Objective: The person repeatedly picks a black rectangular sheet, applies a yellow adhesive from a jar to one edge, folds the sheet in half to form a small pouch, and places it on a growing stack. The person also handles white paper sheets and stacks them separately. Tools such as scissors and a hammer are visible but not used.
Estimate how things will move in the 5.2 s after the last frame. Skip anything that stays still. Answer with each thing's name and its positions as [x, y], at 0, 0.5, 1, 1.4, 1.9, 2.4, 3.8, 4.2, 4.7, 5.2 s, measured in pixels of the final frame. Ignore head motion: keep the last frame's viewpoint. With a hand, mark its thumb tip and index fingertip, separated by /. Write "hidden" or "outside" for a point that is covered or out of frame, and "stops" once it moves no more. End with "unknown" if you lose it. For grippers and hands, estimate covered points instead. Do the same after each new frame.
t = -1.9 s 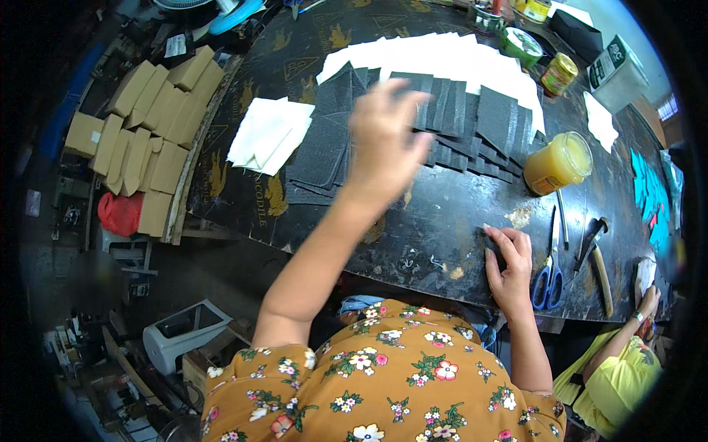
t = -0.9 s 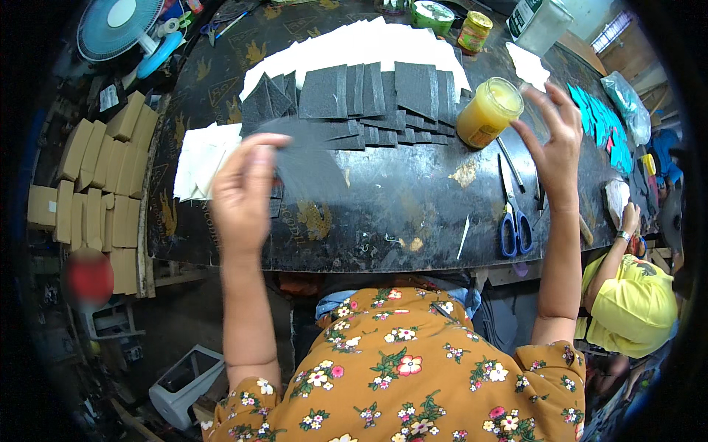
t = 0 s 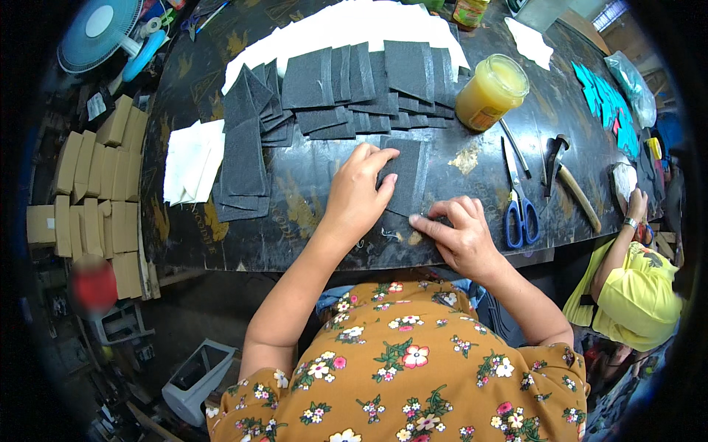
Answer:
black rectangular sheet: [400, 177] [377, 70] [391, 67] [391, 67] [391, 67] [391, 67] hidden hidden hidden hidden
black rectangular sheet: [243, 160] [243, 160] [251, 160] [255, 162] [380, 174] [387, 178] [372, 69] stops
black rectangular sheet: hidden hidden hidden hidden [246, 181] [246, 181] [258, 182] [353, 168] [400, 172] [403, 172]
left hand: [392, 177]/[394, 155] [391, 61]/[387, 35] [257, 165]/[227, 150] [264, 164]/[230, 147] [357, 170]/[358, 145] [379, 172]/[380, 148] [254, 183]/[232, 171] [335, 163]/[331, 134] [393, 172]/[397, 145] [397, 172]/[399, 146]
right hand: [439, 231]/[418, 218] [451, 209]/[443, 183] [505, 130]/[522, 97] [499, 98]/[515, 75] [482, 172]/[482, 151] [430, 173]/[411, 153] [496, 138]/[507, 101] [495, 91]/[512, 71] [451, 174]/[437, 155] [435, 232]/[414, 217]

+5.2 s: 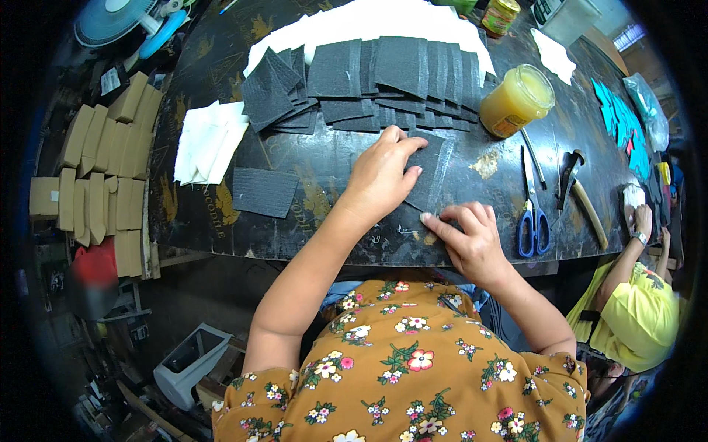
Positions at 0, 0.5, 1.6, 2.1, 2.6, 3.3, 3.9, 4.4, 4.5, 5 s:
black rectangular sheet: [424, 171] [385, 55] [382, 61] [382, 61] [382, 61] hidden hidden hidden hidden hidden
black rectangular sheet: [264, 192] [264, 192] [404, 175] [407, 174] [405, 173] [348, 60] [363, 58] stops
black rectangular sheet: hidden hidden [266, 92] [266, 92] [266, 92] [266, 92] [266, 109] [248, 104] [255, 105] [415, 172]
left hand: [417, 170]/[421, 144] [381, 55]/[376, 27] [398, 163]/[402, 150] [398, 168]/[402, 147] [399, 167]/[404, 148] [371, 61]/[362, 31] [281, 103]/[242, 78] [246, 111]/[230, 89] [254, 114]/[242, 89] [411, 175]/[416, 148]
right hand: [449, 234]/[430, 217] [471, 193]/[468, 162] [543, 97]/[561, 79] [448, 167]/[431, 145] [439, 220]/[419, 201] [450, 213]/[445, 181] [449, 212]/[446, 177] [525, 116]/[541, 88] [517, 115]/[531, 88] [489, 184]/[487, 157]

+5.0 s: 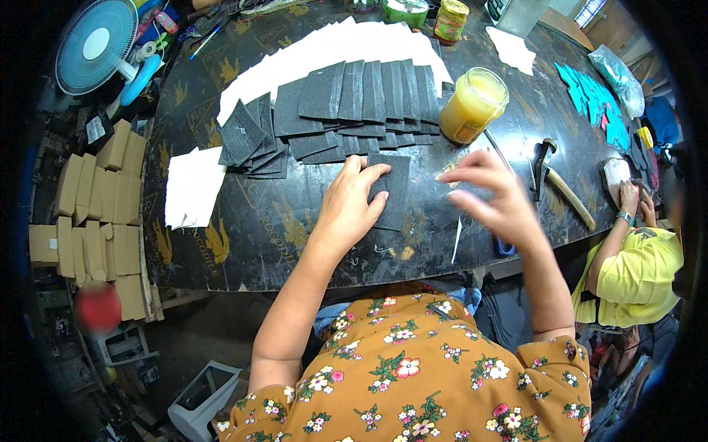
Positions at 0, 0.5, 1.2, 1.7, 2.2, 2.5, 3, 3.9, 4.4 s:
black rectangular sheet: [385, 192] [381, 192] [307, 84] [302, 94] [302, 94] [302, 94] [302, 94] hidden hidden
black rectangular sheet: [242, 133] [242, 133] [242, 133] [251, 131] [242, 132] [373, 200] [376, 201] [285, 91] [284, 100]
left hand: [383, 196]/[384, 169] [386, 195]/[385, 169] [299, 82]/[304, 64] [263, 138]/[217, 123] [249, 136]/[209, 106] [373, 201]/[374, 175] [378, 201]/[375, 174] [277, 83]/[281, 68] [261, 138]/[223, 128]
right hand: [456, 192]/[450, 166] [425, 235]/[399, 222] [433, 225]/[418, 199] [432, 224]/[421, 193] [480, 119]/[495, 85] [508, 96]/[525, 81] [416, 190]/[395, 174] [430, 223]/[415, 201] [430, 223]/[418, 196]

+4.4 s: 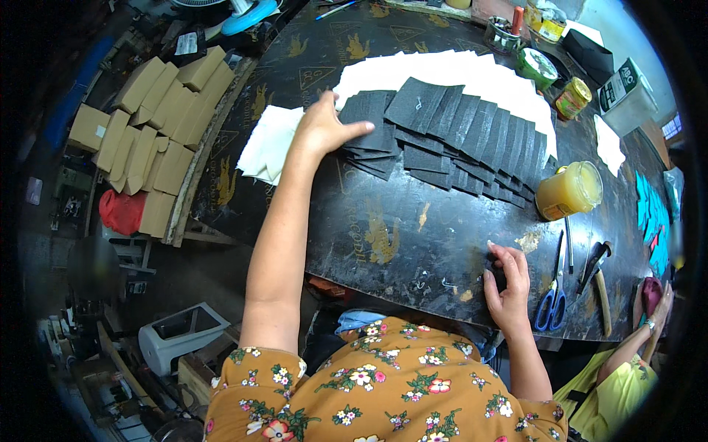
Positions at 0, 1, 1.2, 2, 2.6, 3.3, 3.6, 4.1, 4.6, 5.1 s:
black rectangular sheet: [363, 119] [344, 141] [341, 139] [476, 233] [468, 230] [527, 149] stops
black rectangular sheet: hidden hidden hidden [349, 146] [349, 146] [349, 146] [351, 145] [355, 144] [469, 231] [469, 231]
left hand: [371, 128]/[333, 100] [321, 130]/[316, 113] [311, 120]/[308, 111] [465, 231]/[475, 206] [465, 229]/[475, 205] [528, 158]/[539, 137] [398, 123]/[376, 84] [343, 141]/[346, 107] [457, 233]/[472, 206] [457, 233]/[470, 207]
right hand: [490, 275]/[492, 247] [595, 193]/[614, 185] [586, 226]/[603, 212] [506, 231]/[501, 215] [481, 292]/[472, 275] [500, 280]/[501, 256] [510, 274]/[515, 249] [575, 196]/[594, 184] [520, 254]/[515, 232] [479, 285]/[469, 265]

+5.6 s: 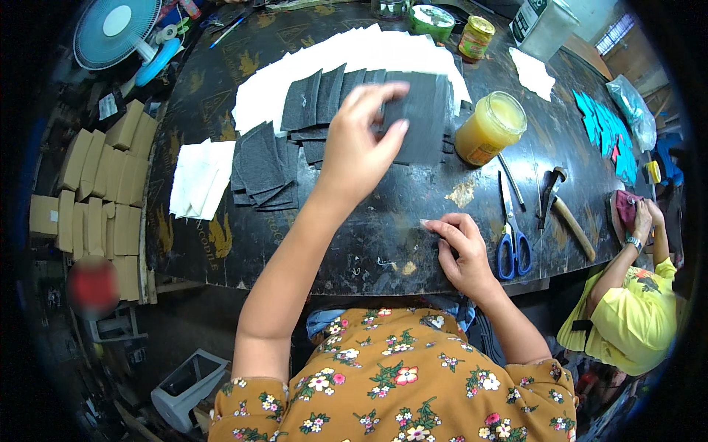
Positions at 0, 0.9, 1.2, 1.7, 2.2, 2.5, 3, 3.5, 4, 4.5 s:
black rectangular sheet: [414, 117] [416, 99] [416, 99] [416, 99] [416, 99] [416, 99] hidden hidden hidden hidden
black rectangular sheet: [260, 159] [264, 159] [271, 169] [403, 210] [405, 210] [402, 210] [405, 95] [400, 97] stops
black rectangular sheet: hidden hidden hidden [263, 166] [263, 166] [263, 166] [263, 166] [264, 167] [325, 175] [404, 202]
left hand: [400, 132]/[404, 99] [271, 169]/[243, 144] [276, 170]/[260, 134] [393, 207]/[401, 182] [392, 208]/[400, 183] [393, 206]/[402, 181] [401, 98]/[400, 69] [269, 171]/[236, 152] [317, 182]/[320, 156] [396, 202]/[400, 180]
right hand: [441, 246]/[425, 226] [499, 152]/[517, 121] [495, 133]/[513, 114] [457, 214]/[449, 202] [423, 257]/[401, 245] [426, 262]/[406, 253] [449, 237]/[437, 212] [490, 178]/[507, 146] [520, 121]/[539, 106] [446, 199]/[431, 178]

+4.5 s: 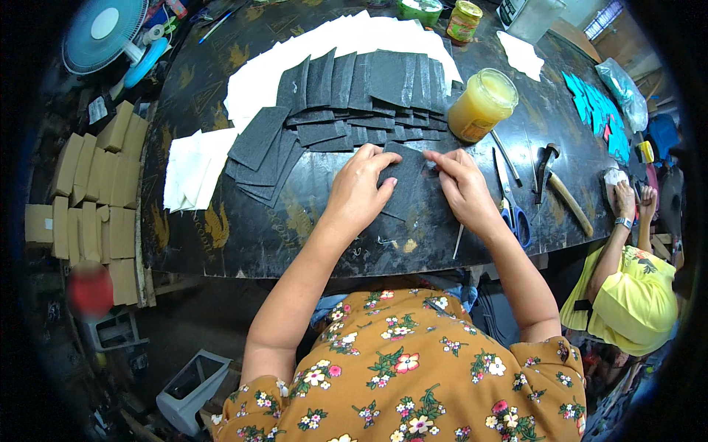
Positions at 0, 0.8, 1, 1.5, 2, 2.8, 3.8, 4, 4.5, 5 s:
black rectangular sheet: [400, 181] [384, 75] [363, 82] [376, 78] [376, 78] [376, 78] hidden hidden hidden hidden
black rectangular sheet: [259, 137] [259, 137] [259, 137] [260, 137] [345, 178] [396, 191] [390, 113] [364, 66] [359, 74] [359, 74]
black rectangular sheet: hidden hidden hidden hidden [257, 155] [257, 155] [257, 155] [257, 155] [262, 156] [243, 150]
left hand: [392, 181]/[395, 160] [378, 79]/[377, 54] [377, 72]/[369, 43] [261, 144]/[240, 122] [331, 182]/[332, 160] [388, 189]/[388, 165] [378, 120]/[381, 87] [365, 69]/[359, 42] [271, 154]/[240, 142] [234, 159]/[223, 147]
right hand: [442, 176]/[427, 157] [442, 216]/[432, 194] [443, 218]/[435, 193] [455, 205]/[453, 166] [486, 119]/[500, 91] [437, 185]/[416, 162] [438, 230]/[425, 211] [435, 230]/[426, 203] [414, 250]/[411, 206] [482, 121]/[496, 93]

